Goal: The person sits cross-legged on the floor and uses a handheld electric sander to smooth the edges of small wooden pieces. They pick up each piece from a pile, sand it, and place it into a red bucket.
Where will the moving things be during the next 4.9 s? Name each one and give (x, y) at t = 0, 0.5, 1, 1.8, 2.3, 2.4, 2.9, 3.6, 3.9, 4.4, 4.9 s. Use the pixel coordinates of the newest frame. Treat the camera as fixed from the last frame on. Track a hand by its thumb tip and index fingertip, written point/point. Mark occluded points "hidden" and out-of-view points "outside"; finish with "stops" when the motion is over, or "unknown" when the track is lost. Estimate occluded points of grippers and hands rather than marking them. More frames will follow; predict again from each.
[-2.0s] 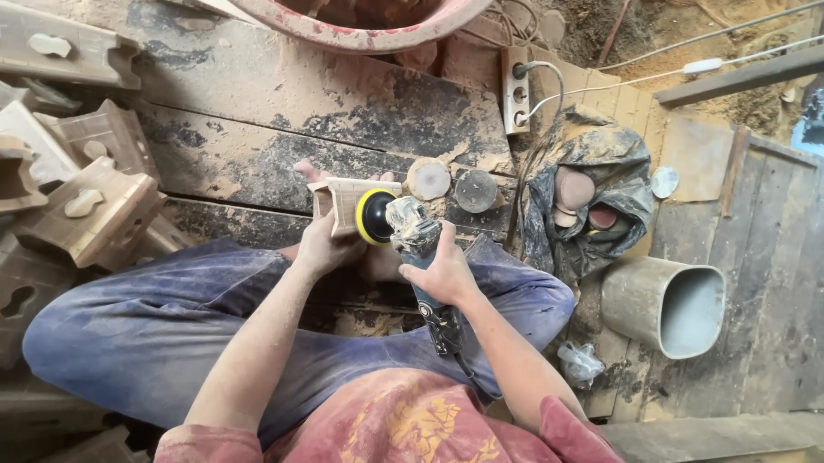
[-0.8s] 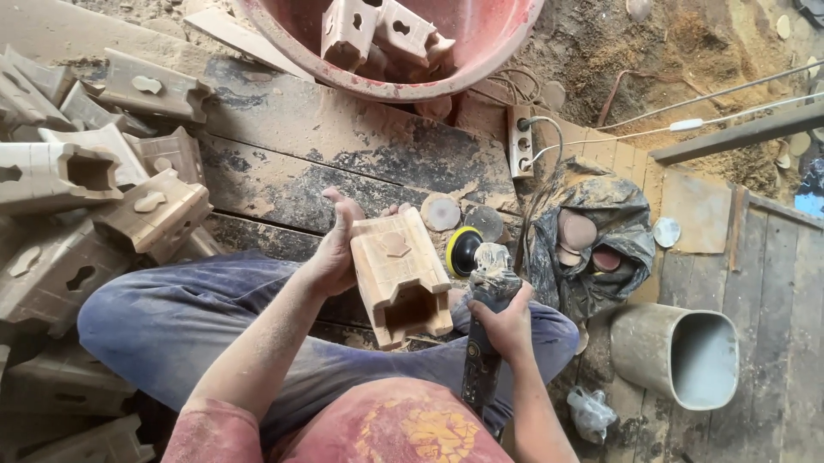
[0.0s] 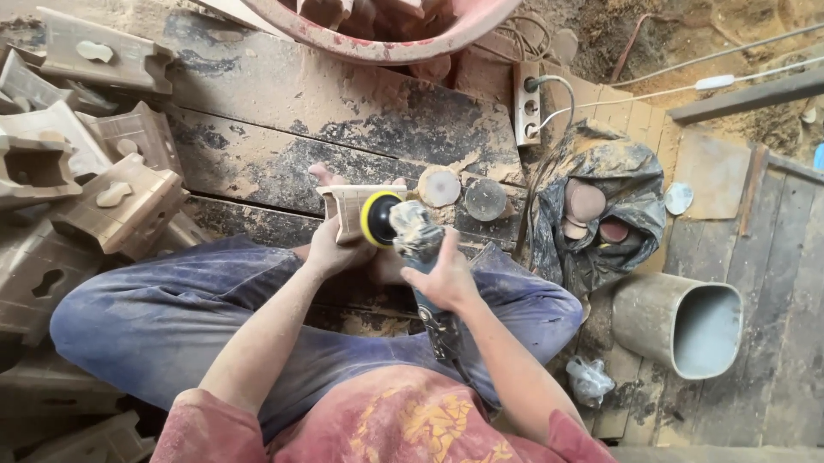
electric sander with yellow pad: (422, 260) (427, 260) (418, 262) (483, 270) (481, 272) (481, 271) (486, 266) (482, 268) (484, 272) (479, 273) (468, 272)
hollow carved wooden piece: (362, 211) (361, 209) (361, 210) (383, 238) (379, 236) (370, 194) outside outside stops
hollow carved wooden piece: (120, 203) (120, 203) (120, 203) (120, 203) (120, 203) (120, 203) (127, 203) (137, 204) (292, 195) (376, 228) (367, 209)
left hand: (383, 245)/(369, 220) (381, 234)/(368, 217) (387, 229)/(373, 210) (356, 218)/(398, 182) (347, 188)/(380, 177) (336, 172)/(352, 168) outside (138, 235)/(127, 179) (287, 230)/(295, 178) (373, 247)/(367, 209) (378, 241)/(369, 228)
right hand: (402, 274)/(438, 234) (410, 270)/(447, 236) (400, 278)/(436, 240) (466, 267)/(507, 254) (463, 268)/(506, 254) (465, 269)/(505, 254) (469, 273)/(507, 254) (468, 279)/(502, 257) (469, 280)/(507, 258) (467, 278)/(503, 254) (448, 278)/(489, 249)

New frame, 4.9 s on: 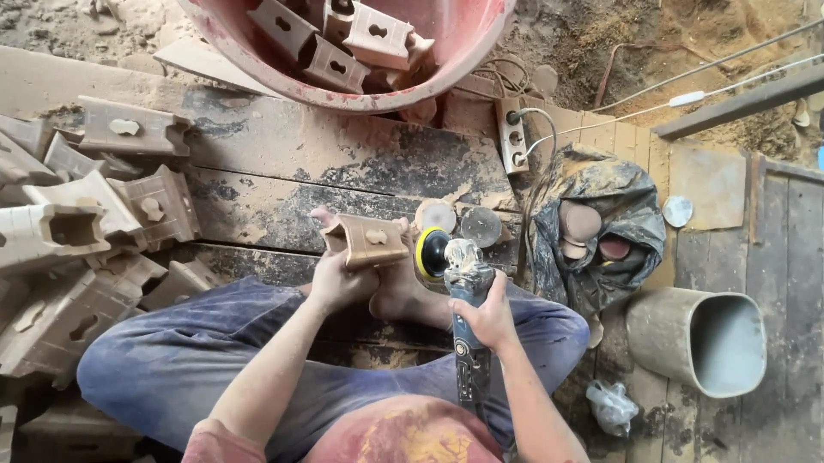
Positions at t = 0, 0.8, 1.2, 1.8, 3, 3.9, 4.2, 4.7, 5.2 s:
electric sander with yellow pad: (467, 293) (415, 285) (423, 283) (416, 288) (429, 279) (479, 286) (478, 285) (483, 287) (491, 288)
hollow carved wooden piece: (367, 240) (366, 252) (366, 250) (364, 254) (362, 250) (361, 246) (354, 247) (357, 251) (393, 275)
left hand: (380, 270)/(371, 259) (369, 282)/(362, 276) (370, 279)/(363, 275) (367, 282)/(361, 276) (378, 275)/(368, 269) (374, 266)/(378, 236) (374, 278)/(375, 256) (367, 288)/(369, 262) (329, 213)/(388, 204)
right hand: (448, 300)/(487, 270) (401, 308)/(431, 267) (406, 300)/(438, 262) (399, 309)/(431, 268) (414, 293)/(447, 260) (459, 292)/(495, 274) (462, 292)/(499, 273) (466, 292)/(507, 274) (470, 292)/(512, 275)

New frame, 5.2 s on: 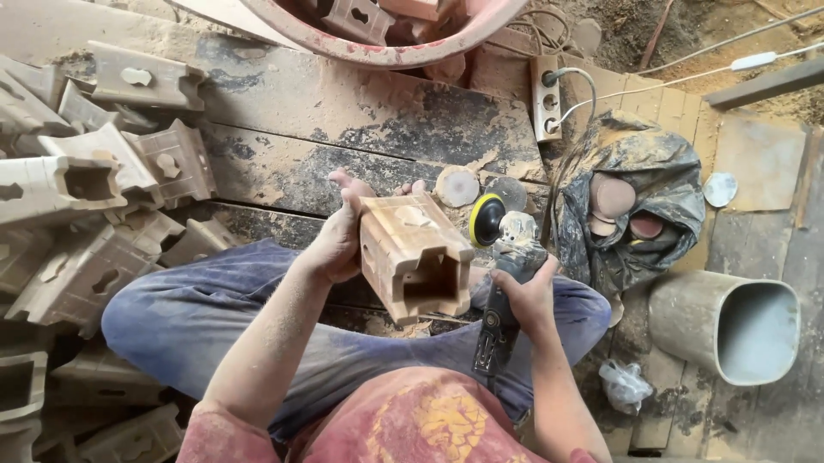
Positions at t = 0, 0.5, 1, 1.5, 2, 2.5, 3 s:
electric sander with yellow pad: (511, 268) (509, 267) (494, 273) (488, 272) (449, 268) (460, 268) (459, 269)
hollow carved wooden piece: (413, 255) (398, 238) (399, 218) (404, 223) stops
left hand: (347, 183)/(409, 175) (387, 172)/(406, 193) (426, 157)/(419, 173) (388, 260)/(393, 196) (386, 255)/(370, 209) (387, 262)/(375, 209) (385, 263)/(374, 211)
right hand: (489, 270)/(534, 255) (485, 272)/(527, 253) (476, 285)/(510, 253) (468, 286)/(503, 252) (435, 285)/(466, 249) (445, 281)/(478, 247) (444, 280)/(479, 246)

